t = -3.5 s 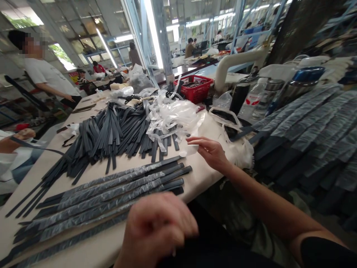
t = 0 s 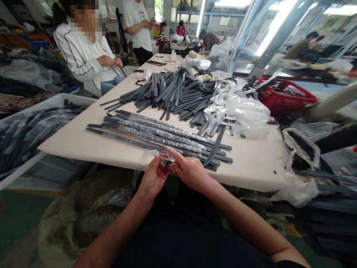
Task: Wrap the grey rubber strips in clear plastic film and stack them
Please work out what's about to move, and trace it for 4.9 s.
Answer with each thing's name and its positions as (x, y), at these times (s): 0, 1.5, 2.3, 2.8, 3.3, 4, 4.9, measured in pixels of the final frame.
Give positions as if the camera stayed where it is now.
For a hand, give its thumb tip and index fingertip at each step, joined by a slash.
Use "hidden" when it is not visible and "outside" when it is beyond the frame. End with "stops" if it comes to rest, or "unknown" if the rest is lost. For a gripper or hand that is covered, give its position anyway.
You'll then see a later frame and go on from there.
clear plastic film sleeve: (150, 159) (113, 153) (92, 173) (113, 178) (126, 180) (136, 175) (141, 179)
grey rubber strip: (210, 159) (157, 173) (131, 177) (133, 178) (138, 183) (140, 175) (144, 179)
left hand: (158, 153)/(159, 155) (137, 161)/(134, 159) (127, 173)/(128, 173) (125, 177)/(128, 175) (135, 180)/(137, 178) (148, 177)/(148, 176) (148, 181)/(152, 177)
right hand: (172, 164)/(167, 149) (194, 185)/(180, 165) (163, 178)/(168, 186) (153, 180)/(157, 185) (156, 186)/(162, 191) (162, 183)/(167, 190) (159, 189)/(151, 190)

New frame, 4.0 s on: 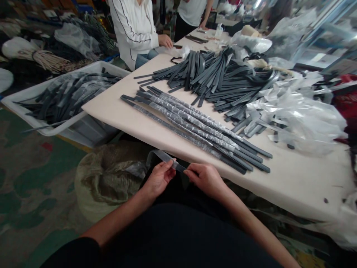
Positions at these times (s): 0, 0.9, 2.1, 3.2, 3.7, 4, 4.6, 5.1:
clear plastic film sleeve: (162, 156) (168, 161) (183, 190) (208, 114) stops
grey rubber strip: (165, 157) (170, 162) (187, 187) (210, 112) stops
clear plastic film sleeve: hidden hidden hidden hidden (265, 113) (252, 123) (285, 128) (260, 81)
left hand: (172, 161)/(172, 160) (172, 164)/(176, 162) (204, 165)/(205, 166) unknown
right hand: (185, 171)/(189, 179) (186, 176)/(178, 175) (220, 150)/(203, 148) (279, 142)/(272, 141) (252, 114)/(255, 120) (258, 115)/(254, 118) (275, 128)/(262, 131) (252, 135)/(247, 137)

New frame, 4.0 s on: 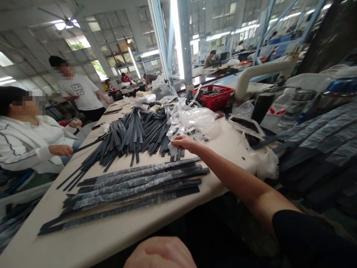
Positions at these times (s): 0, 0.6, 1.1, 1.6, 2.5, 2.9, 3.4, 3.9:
clear plastic film sleeve: (173, 149) (180, 148) (149, 131) (144, 157) (159, 169) (136, 170) (103, 182) (133, 187)
grey rubber strip: hidden hidden (182, 149) (184, 154) (200, 159) (191, 165) (163, 156) (193, 213)
right hand: (171, 142)/(172, 145) (178, 151)/(177, 155) (183, 153)/(182, 156) (185, 157)/(179, 158) (174, 178)/(167, 166) (180, 170)/(178, 172) (179, 146)/(172, 151) (221, 224)/(224, 231)

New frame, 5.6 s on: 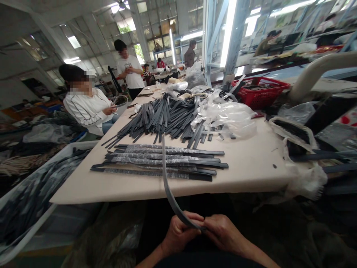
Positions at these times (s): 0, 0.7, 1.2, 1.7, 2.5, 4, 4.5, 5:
clear plastic film sleeve: (166, 181) (153, 182) (167, 175) (194, 198) (192, 234) (157, 154) (155, 149) (155, 149)
grey rubber strip: (176, 208) (173, 195) (185, 191) (200, 205) (190, 238) (168, 153) (161, 150) (161, 150)
left hand: (200, 231)/(204, 228) (208, 207)/(209, 204) (216, 214)/(219, 216) (160, 155)/(170, 152) (192, 199)/(197, 202) (112, 150)/(115, 150) (116, 153)/(108, 149) (163, 183)/(161, 175)

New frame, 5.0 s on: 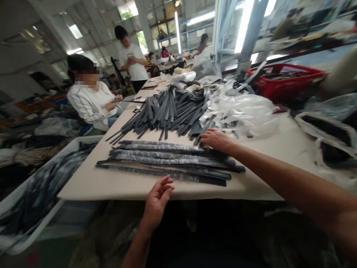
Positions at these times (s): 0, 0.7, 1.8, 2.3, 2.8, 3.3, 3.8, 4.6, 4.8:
grey rubber strip: hidden (199, 139) hidden hidden outside (248, 195) (215, 185) (228, 196) (227, 198)
clear plastic film sleeve: hidden hidden hidden (226, 130) (223, 121) (234, 145) (211, 153) (212, 162) (222, 170)
left hand: (170, 188)/(167, 177) (190, 218)/(193, 206) unknown

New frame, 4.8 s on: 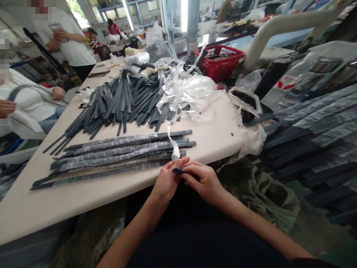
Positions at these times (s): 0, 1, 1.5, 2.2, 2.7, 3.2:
grey rubber strip: (180, 172) (187, 154) (174, 155) (172, 154) (173, 154) (192, 168)
clear plastic film sleeve: (175, 149) (179, 151) (176, 157) (177, 163) (180, 164) (172, 147)
left hand: (180, 159)/(185, 159) (188, 176)/(190, 166) (178, 174)/(177, 172) (179, 181)/(177, 182) (188, 180)/(190, 186) (180, 152)/(180, 154)
right hand: (183, 175)/(179, 177) (188, 158)/(188, 158) (174, 159)/(175, 158) (174, 156)/(174, 157) (176, 155)/(175, 155) (197, 173)/(191, 158)

